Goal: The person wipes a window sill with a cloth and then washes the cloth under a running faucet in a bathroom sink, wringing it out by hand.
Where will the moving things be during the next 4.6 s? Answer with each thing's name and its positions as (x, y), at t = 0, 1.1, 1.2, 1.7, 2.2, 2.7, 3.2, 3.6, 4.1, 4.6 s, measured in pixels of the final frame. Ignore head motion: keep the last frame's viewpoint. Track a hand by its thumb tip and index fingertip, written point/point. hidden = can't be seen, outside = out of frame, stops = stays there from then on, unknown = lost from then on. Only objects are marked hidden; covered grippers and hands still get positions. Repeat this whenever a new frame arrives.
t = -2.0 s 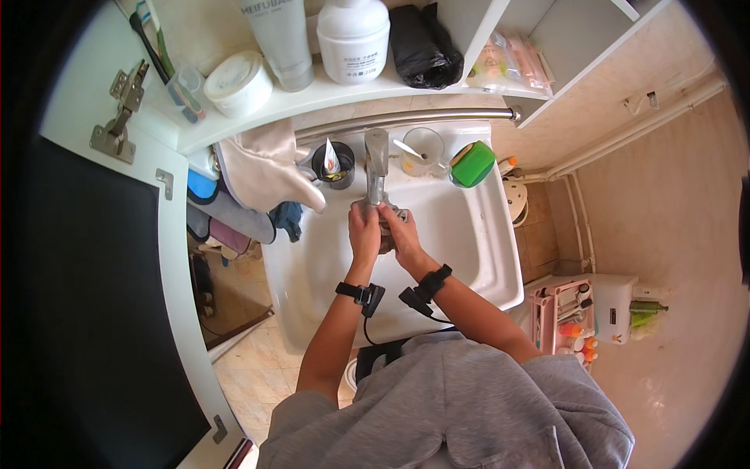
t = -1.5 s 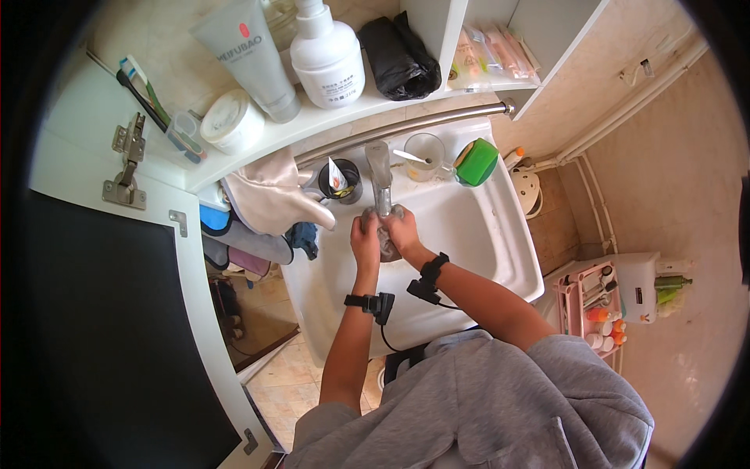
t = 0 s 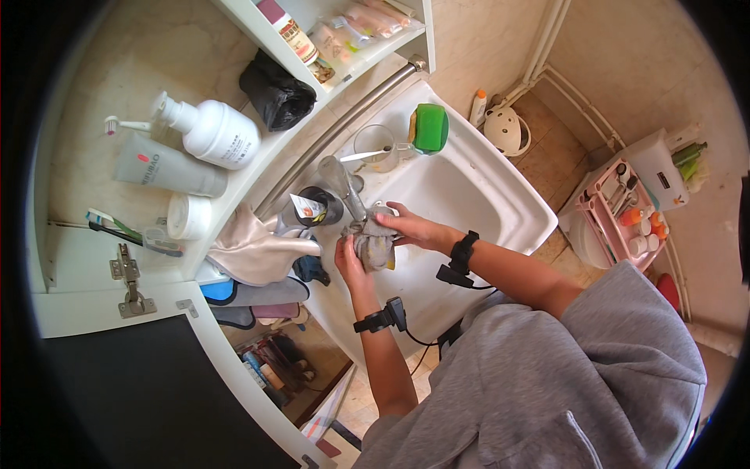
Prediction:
grey cloth: (374, 244) (369, 235) (366, 242) (369, 248) (381, 239) (391, 229) (373, 242) (377, 248) (374, 241) (380, 241)
left hand: (347, 233)/(352, 227) (350, 250)/(353, 232) (346, 251)/(350, 233) (354, 233)/(358, 228) (363, 215)/(368, 216) (374, 193)/(373, 206) (350, 217)/(351, 220) (359, 234)/(355, 234) (346, 238)/(349, 233) (352, 227)/(359, 219)
right hand: (381, 214)/(389, 203) (391, 193)/(380, 200) (385, 198)/(373, 202) (363, 220)/(361, 229) (375, 211)/(381, 217) (381, 203)/(384, 205) (357, 216)/(366, 215) (370, 202)/(375, 222) (393, 200)/(391, 203) (371, 230)/(374, 210)

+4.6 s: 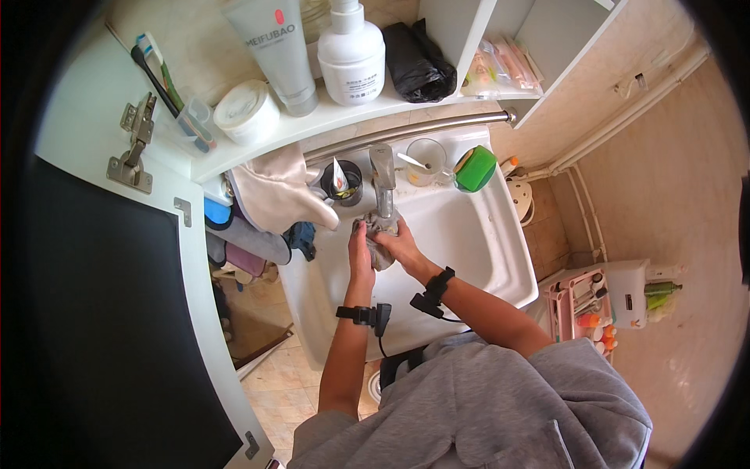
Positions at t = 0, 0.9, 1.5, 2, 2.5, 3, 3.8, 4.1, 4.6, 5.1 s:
grey cloth: (377, 244) (392, 242) (384, 228) (390, 233) (374, 239) (406, 234) (394, 242) (403, 229) (394, 234) (381, 232)
left hand: (360, 220)/(367, 215) (376, 210)/(378, 213) (378, 219)/(373, 219) (378, 217)/(380, 219) (357, 222)/(364, 221) (393, 206)/(389, 210) (375, 212)/(381, 217) (397, 196)/(396, 204) (378, 202)/(378, 208) (365, 212)/(361, 215)
right hand: (376, 231)/(384, 214) (387, 209)/(390, 214) (383, 213)/(386, 205) (382, 209)/(386, 207) (362, 202)/(369, 211) (398, 198)/(397, 206) (403, 227)/(397, 217) (401, 215)/(400, 210) (388, 203)/(387, 204) (366, 207)/(372, 213)

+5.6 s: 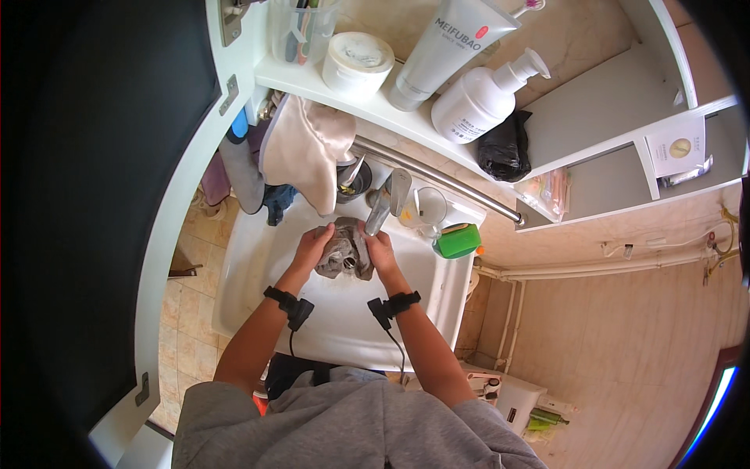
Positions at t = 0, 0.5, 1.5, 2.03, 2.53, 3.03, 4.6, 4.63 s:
grey cloth: (346, 246) (354, 242) (361, 257) (356, 261) (355, 265) (357, 268) stops
left hand: (331, 221)/(335, 233) (320, 214)/(336, 215) (363, 245)/(357, 226) (354, 233)/(352, 228) (359, 237)/(359, 230) (362, 243)/(362, 230) (361, 237)/(358, 241) (362, 237)/(359, 241)
right hand: (361, 222)/(355, 228) (407, 237)/(384, 228) (377, 243)/(376, 234) (376, 240)/(374, 238) (379, 238)/(367, 237) (377, 236)/(362, 236) (377, 244)/(359, 245) (377, 243)/(359, 243)

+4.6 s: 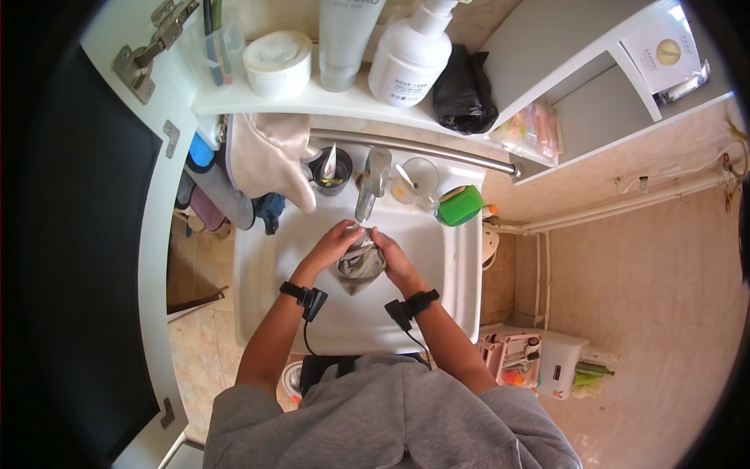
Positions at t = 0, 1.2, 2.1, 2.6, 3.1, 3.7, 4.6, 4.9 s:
grey cloth: (359, 260) (350, 240) (356, 241) (363, 235) (345, 236) (363, 233) (340, 232) (344, 243)
left hand: (359, 225)/(359, 228) (338, 214)/(342, 213) (351, 214)/(353, 215) (352, 216)/(355, 212) (339, 214)/(343, 212) (364, 206)/(353, 218) (335, 203)/(332, 200) (349, 219)/(339, 206)
right hand: (375, 227)/(358, 231) (358, 220)/(352, 214) (363, 222)/(360, 219) (364, 216)/(363, 215) (341, 219)/(351, 211) (363, 212)/(373, 215) (338, 206)/(346, 200) (345, 210)/(356, 210)

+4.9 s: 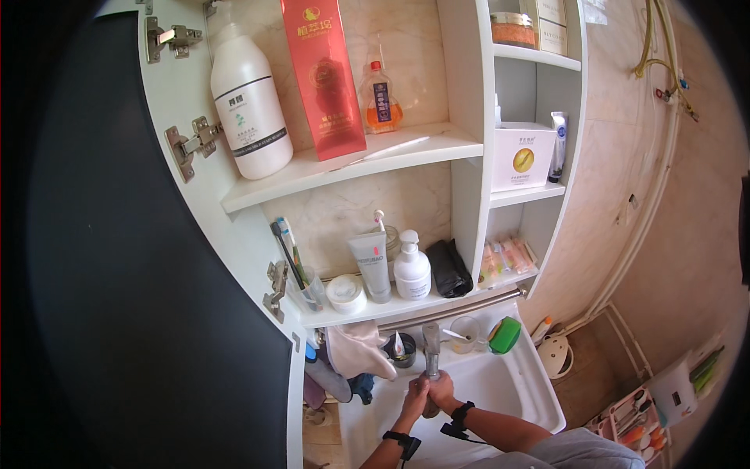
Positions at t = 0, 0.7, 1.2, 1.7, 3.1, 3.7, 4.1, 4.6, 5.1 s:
grey cloth: (430, 399) (427, 390) (434, 393) (432, 391) (437, 386) (436, 392) (432, 396) (438, 395) (452, 388)
left hand: (429, 379)/(418, 373) (439, 385)/(419, 371) (432, 379)/(430, 376) (420, 375)/(424, 376) (393, 382)/(404, 377) (422, 384)/(428, 375) (428, 384)/(425, 383) (426, 375)/(432, 385) (443, 364)/(443, 373)
right hand: (423, 374)/(433, 372) (418, 371)/(436, 363) (443, 373)/(435, 375) (434, 385)/(436, 376) (483, 356)/(466, 354) (452, 372)/(447, 370) (434, 381)/(436, 375) (433, 376)/(436, 374) (447, 365)/(450, 366)

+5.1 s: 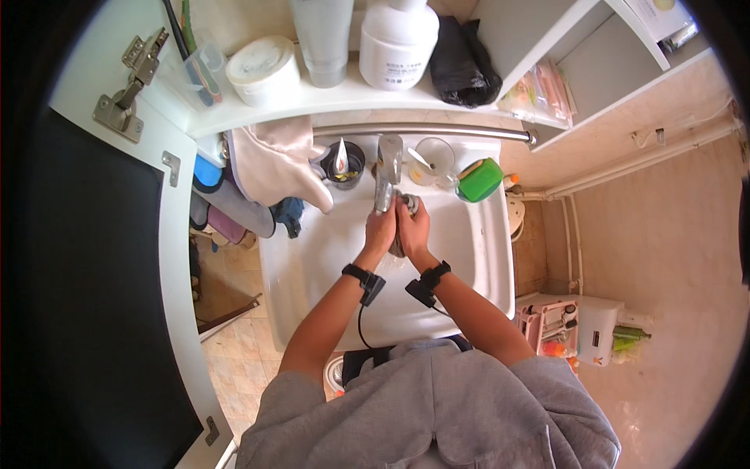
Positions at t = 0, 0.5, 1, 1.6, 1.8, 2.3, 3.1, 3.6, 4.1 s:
grey cloth: (398, 227) (370, 222) (371, 223) (386, 221) (374, 222) (367, 216) (374, 229) (370, 244) (399, 235)
left hand: (393, 194)/(390, 204) (362, 194)/(362, 197) (357, 203)/(363, 198) (381, 188)/(379, 195) (355, 190)/(367, 198) (350, 205)/(368, 208) (354, 213)/(373, 208) (348, 226)/(365, 219) (389, 262)/(377, 216)
right hand: (399, 197)/(401, 198) (362, 195)/(372, 195) (362, 194)/(372, 200) (382, 195)/(389, 191) (370, 211)/(381, 199) (360, 208)/(373, 202) (406, 217)/(390, 183) (401, 226)/(375, 229) (403, 249)/(396, 224)

